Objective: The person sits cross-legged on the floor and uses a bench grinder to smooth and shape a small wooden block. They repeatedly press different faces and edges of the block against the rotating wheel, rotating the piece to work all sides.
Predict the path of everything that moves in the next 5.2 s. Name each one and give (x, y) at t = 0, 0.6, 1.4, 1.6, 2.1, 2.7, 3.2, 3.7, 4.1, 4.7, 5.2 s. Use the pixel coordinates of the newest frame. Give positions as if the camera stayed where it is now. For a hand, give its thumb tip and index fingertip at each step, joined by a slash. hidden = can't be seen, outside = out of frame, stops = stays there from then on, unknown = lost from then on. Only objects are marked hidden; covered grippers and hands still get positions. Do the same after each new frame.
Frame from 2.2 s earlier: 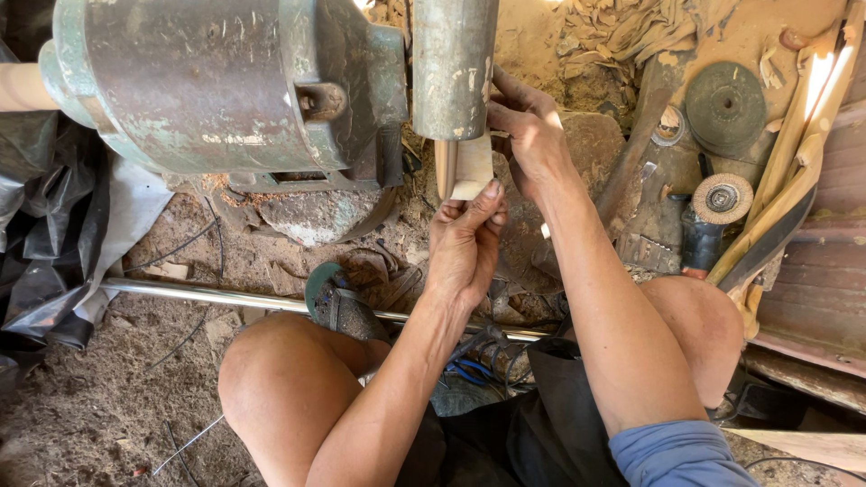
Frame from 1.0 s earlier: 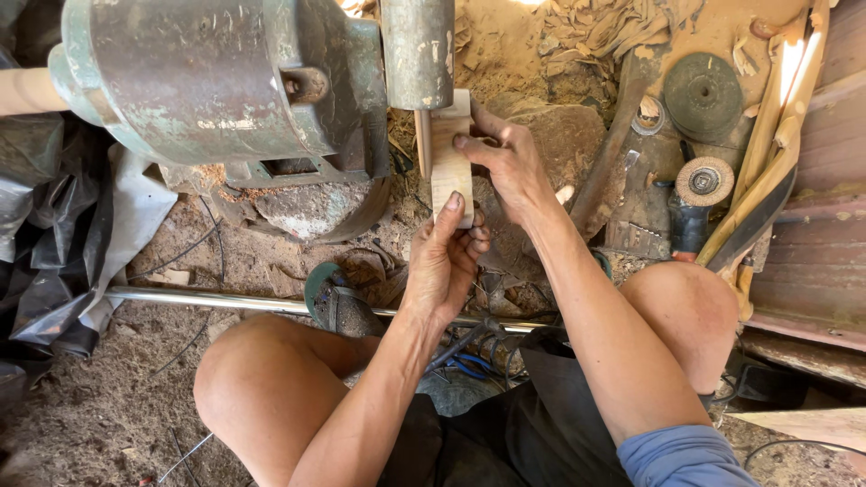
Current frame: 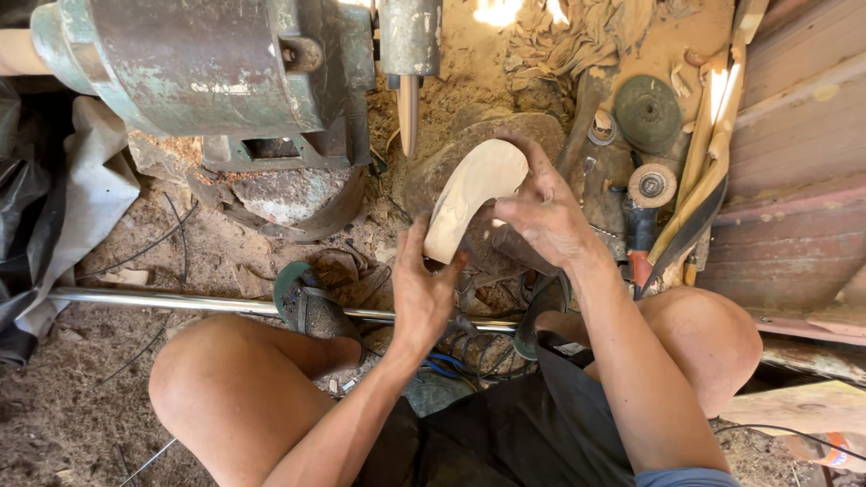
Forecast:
curved pale wooden block: (472, 189) (492, 196) (468, 167) (462, 170) (463, 171) (443, 157) (433, 135) (449, 141) (433, 160) (434, 129) (440, 118)
left hand: (467, 254)/(427, 212) (492, 263)/(466, 224) (452, 219)/(468, 206) (471, 233)/(455, 208) (467, 236)/(440, 209) (459, 221)/(459, 193) (449, 187)/(456, 176) (457, 201)/(451, 182) (442, 222)/(455, 207) (453, 183)/(450, 168) (455, 162)/(457, 148)
right hand: (507, 204)/(501, 140) (537, 167)/(523, 136) (497, 159)/(482, 125) (488, 165)/(484, 115) (495, 157)/(482, 119) (453, 148)/(470, 104) (442, 114)/(460, 84) (465, 135)/(480, 89) (444, 162)/(453, 97) (439, 112)/(451, 65) (443, 92)/(455, 48)

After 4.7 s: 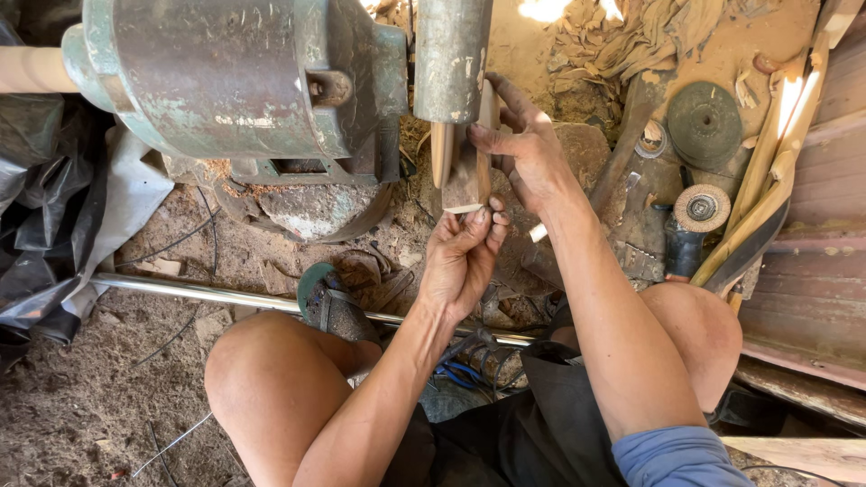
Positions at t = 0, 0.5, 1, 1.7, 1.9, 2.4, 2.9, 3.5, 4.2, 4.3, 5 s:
curved pale wooden block: (467, 153) (474, 140) (480, 137) (475, 139) (472, 149) (470, 184) (490, 226) (477, 215) (469, 200) stops
left hand: (483, 214)/(481, 195) (487, 191)/(490, 175) (492, 180)/(497, 166) (490, 193)/(491, 179) (486, 210)/(489, 194) (470, 245)/(486, 238) (507, 293)/(496, 256) (485, 262)/(470, 219) (492, 255)/(474, 216) (493, 255)/(479, 217) (487, 244)/(482, 220)
right hand: (474, 136)/(489, 80) (479, 113)/(495, 61) (485, 106)/(498, 59) (479, 117)/(496, 64) (478, 135)/(497, 75) (474, 184)/(487, 114) (504, 218)/(507, 161) (497, 235)/(495, 169) (482, 201)/(478, 150) (480, 196)/(476, 148) (480, 166)/(478, 140)

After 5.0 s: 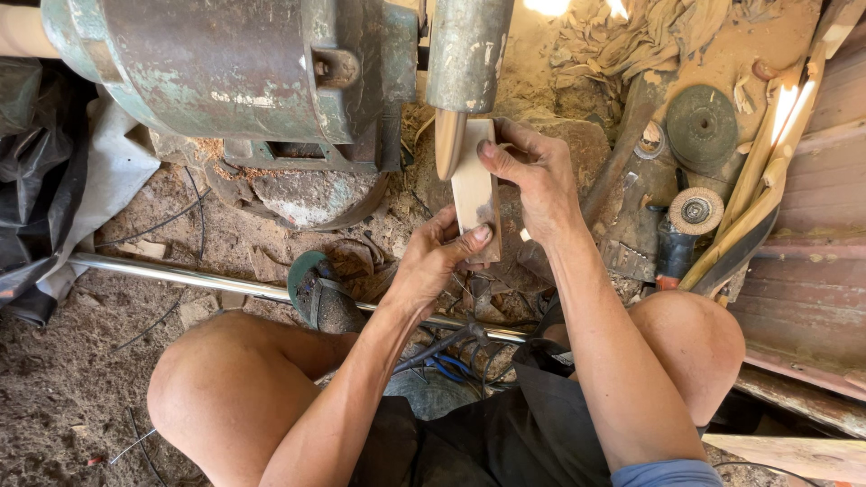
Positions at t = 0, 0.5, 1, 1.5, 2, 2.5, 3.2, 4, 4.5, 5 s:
curved pale wooden block: (475, 188) (473, 182) (473, 189) (473, 188) (472, 188) (473, 183) (494, 211) (472, 189) (470, 159) (477, 138)
left hand: (487, 234)/(482, 210) (491, 242)/(474, 198) (493, 248)/(479, 204) (493, 246)/(481, 207) (485, 235)/(482, 212) (481, 223)/(480, 210) (502, 269)/(488, 230) (495, 264)/(499, 237) (487, 226)/(490, 205) (490, 187)/(496, 172)
right hand: (484, 153)/(482, 126) (484, 173)/(481, 131) (488, 204)/(486, 139) (480, 179)/(480, 136) (478, 154)/(480, 125) (478, 139)/(477, 119) (510, 240)/(521, 138) (482, 182)/(490, 113) (480, 140)/(496, 87) (490, 105)/(504, 67)

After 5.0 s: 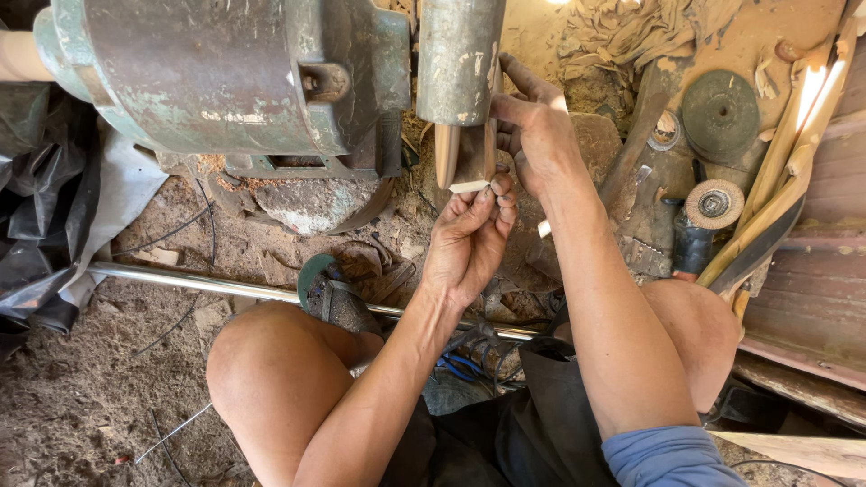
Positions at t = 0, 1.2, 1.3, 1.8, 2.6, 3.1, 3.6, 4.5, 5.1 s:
curved pale wooden block: (474, 139) (477, 130) (477, 132) (474, 147) (463, 207) (463, 193) (467, 157) (476, 136) (471, 154)
left hand: (487, 192)/(493, 175) (485, 174)/(495, 156) (486, 178)/(496, 163) (481, 209)/(493, 200) (483, 272)/(500, 265) (483, 267)/(498, 254) (492, 231)/(491, 214) (488, 186)/(494, 163) (477, 213)/(491, 211)
right hand: (486, 105)/(502, 61) (494, 85)/(508, 49) (491, 90)/(507, 50) (479, 131)/(501, 76) (469, 213)/(486, 135) (473, 193)/(485, 117) (480, 135)/(499, 76) (492, 87)/(499, 57) (478, 134)/(501, 76)

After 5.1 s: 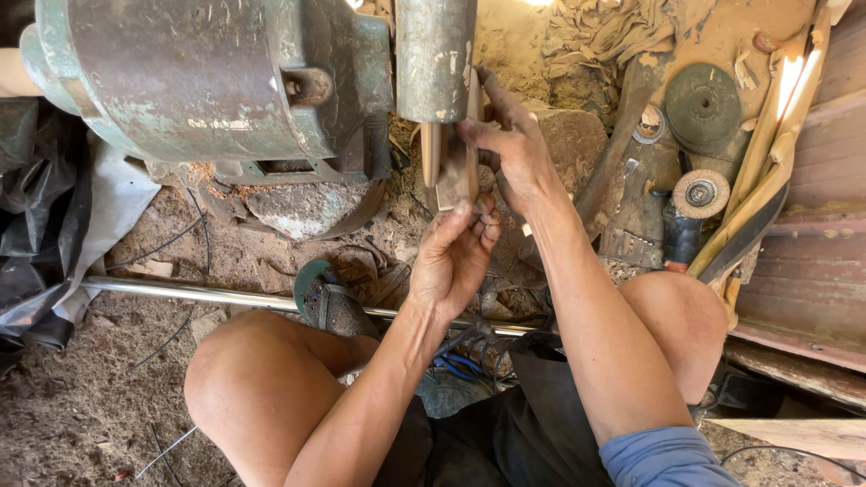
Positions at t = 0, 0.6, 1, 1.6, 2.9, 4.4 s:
curved pale wooden block: (457, 149) (455, 190) (491, 232) (456, 206) (459, 184) (463, 177)
left hand: (465, 205)/(479, 204) (464, 256)/(480, 251) (478, 281)/(449, 230) (429, 228)/(413, 191) (441, 210)/(423, 175) (476, 217)/(441, 178)
right hand: (463, 129)/(485, 73) (460, 202)/(471, 122) (529, 240)/(518, 173) (494, 224)/(487, 170) (484, 198)/(480, 152) (488, 186)/(481, 144)

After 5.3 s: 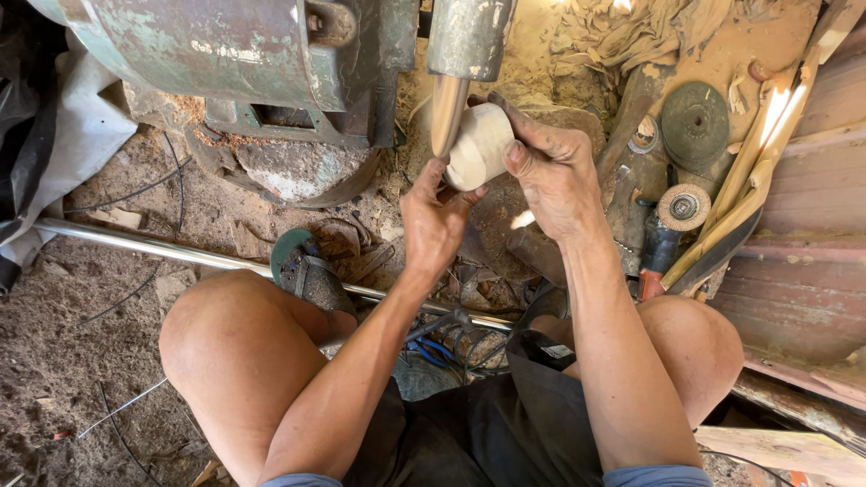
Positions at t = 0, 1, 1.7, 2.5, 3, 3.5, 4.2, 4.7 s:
curved pale wooden block: (478, 146) (478, 161) (473, 174) (483, 206) (474, 202) (456, 172) (465, 163) (469, 161)
left hand: (471, 191)/(460, 157) (498, 221)/(482, 183) (489, 226)/(484, 198) (434, 233)/(432, 201) (438, 201)/(433, 176) (409, 168)/(417, 151) (419, 166)/(429, 153) (427, 169)/(439, 155)
right hand: (508, 150)/(498, 111) (504, 145)/(496, 112) (488, 120)/(487, 118) (518, 216)/(516, 167) (507, 235)/(524, 170) (481, 204)/(495, 147) (484, 192)/(496, 130) (486, 182)/(493, 125)

